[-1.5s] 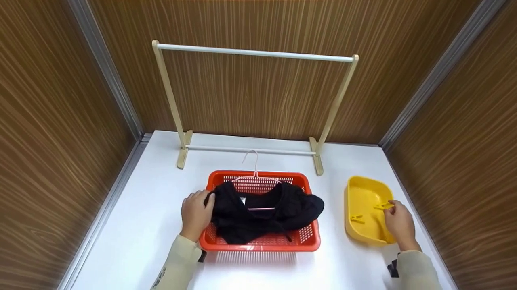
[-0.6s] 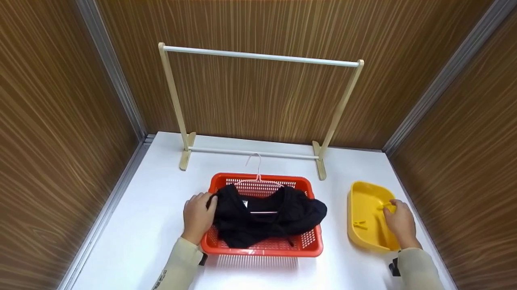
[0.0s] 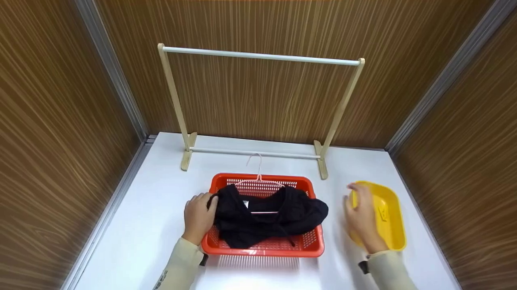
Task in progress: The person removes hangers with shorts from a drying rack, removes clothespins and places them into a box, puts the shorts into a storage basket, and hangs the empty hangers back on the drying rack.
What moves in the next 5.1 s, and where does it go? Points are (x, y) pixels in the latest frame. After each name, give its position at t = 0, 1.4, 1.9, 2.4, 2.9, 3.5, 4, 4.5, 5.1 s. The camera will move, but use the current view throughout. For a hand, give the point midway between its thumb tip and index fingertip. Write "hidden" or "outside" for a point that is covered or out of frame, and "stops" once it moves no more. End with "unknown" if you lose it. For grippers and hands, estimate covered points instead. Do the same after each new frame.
black shorts: (266, 221) (261, 222) (261, 222) (262, 222) (261, 222) (262, 222) (264, 220) (265, 214) (263, 210)
pink wire hanger: (260, 190) (260, 190) (260, 190) (260, 190) (260, 190) (261, 189) (261, 188) (255, 186) (245, 181)
left hand: (222, 195) (221, 197) (221, 197) (221, 197) (221, 198) (221, 198) (220, 197) (215, 200) (206, 198)
right hand: (351, 189) (307, 193) (307, 194) (309, 195) (310, 195) (311, 194) (319, 191) (324, 184) (331, 187)

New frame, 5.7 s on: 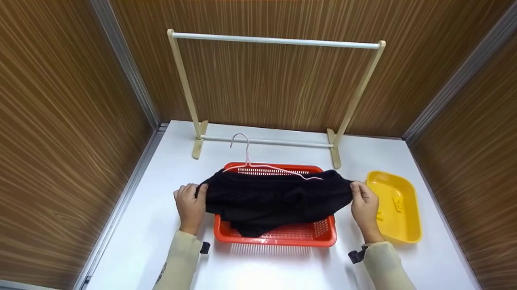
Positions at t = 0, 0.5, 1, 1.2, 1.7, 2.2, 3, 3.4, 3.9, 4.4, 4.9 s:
black shorts: (274, 199) (273, 199) (270, 201) (271, 201) (267, 204) (264, 205) (265, 209) (267, 208) (268, 210) stops
pink wire hanger: (250, 171) (250, 171) (248, 168) (249, 168) (253, 169) (259, 168) (273, 170) (273, 170) (276, 176) (276, 182) (277, 183)
left hand: (208, 187) (205, 190) (205, 190) (207, 188) (212, 186) (218, 184) (231, 186) (233, 186) (235, 189) stops
right hand: (356, 182) (348, 182) (344, 187) (342, 189) (328, 194) (318, 197) (294, 211) (320, 192) (323, 178) (318, 187) (319, 188)

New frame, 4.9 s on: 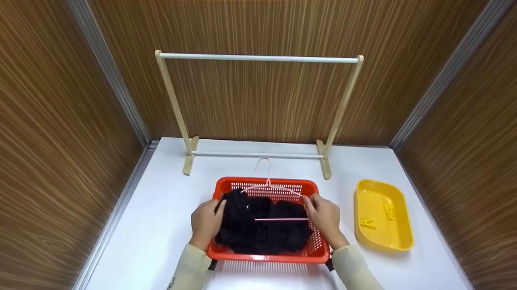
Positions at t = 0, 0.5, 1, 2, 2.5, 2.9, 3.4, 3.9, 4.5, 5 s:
left hand: (227, 205) (227, 205) (227, 204) (231, 193) stops

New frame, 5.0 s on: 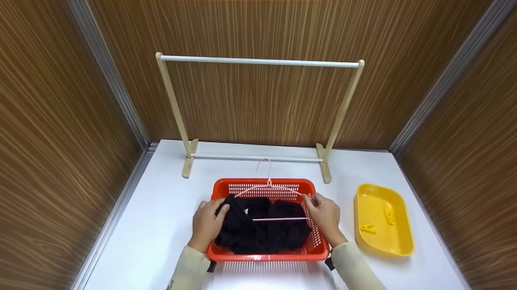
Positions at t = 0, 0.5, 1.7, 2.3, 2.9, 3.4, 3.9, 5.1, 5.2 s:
pink wire hanger: (269, 195) (269, 195) (272, 192) (274, 192) (274, 192) (274, 192) (275, 192) (299, 182) (305, 180)
right hand: (312, 198) (312, 199) (316, 195) (316, 195) (316, 195) (316, 195) (317, 195) (347, 190) (353, 190)

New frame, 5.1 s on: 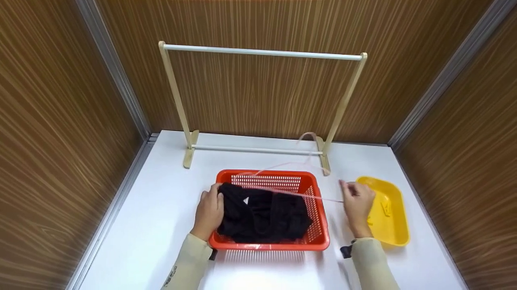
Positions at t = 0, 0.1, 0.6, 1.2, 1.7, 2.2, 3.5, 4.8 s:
pink wire hanger: (299, 174) (305, 172) (284, 177) (278, 178) (278, 178) (280, 175) (309, 84) (287, 88)
right hand: (346, 182) (352, 182) (329, 187) (322, 188) (322, 189) (324, 188) (358, 103) unknown

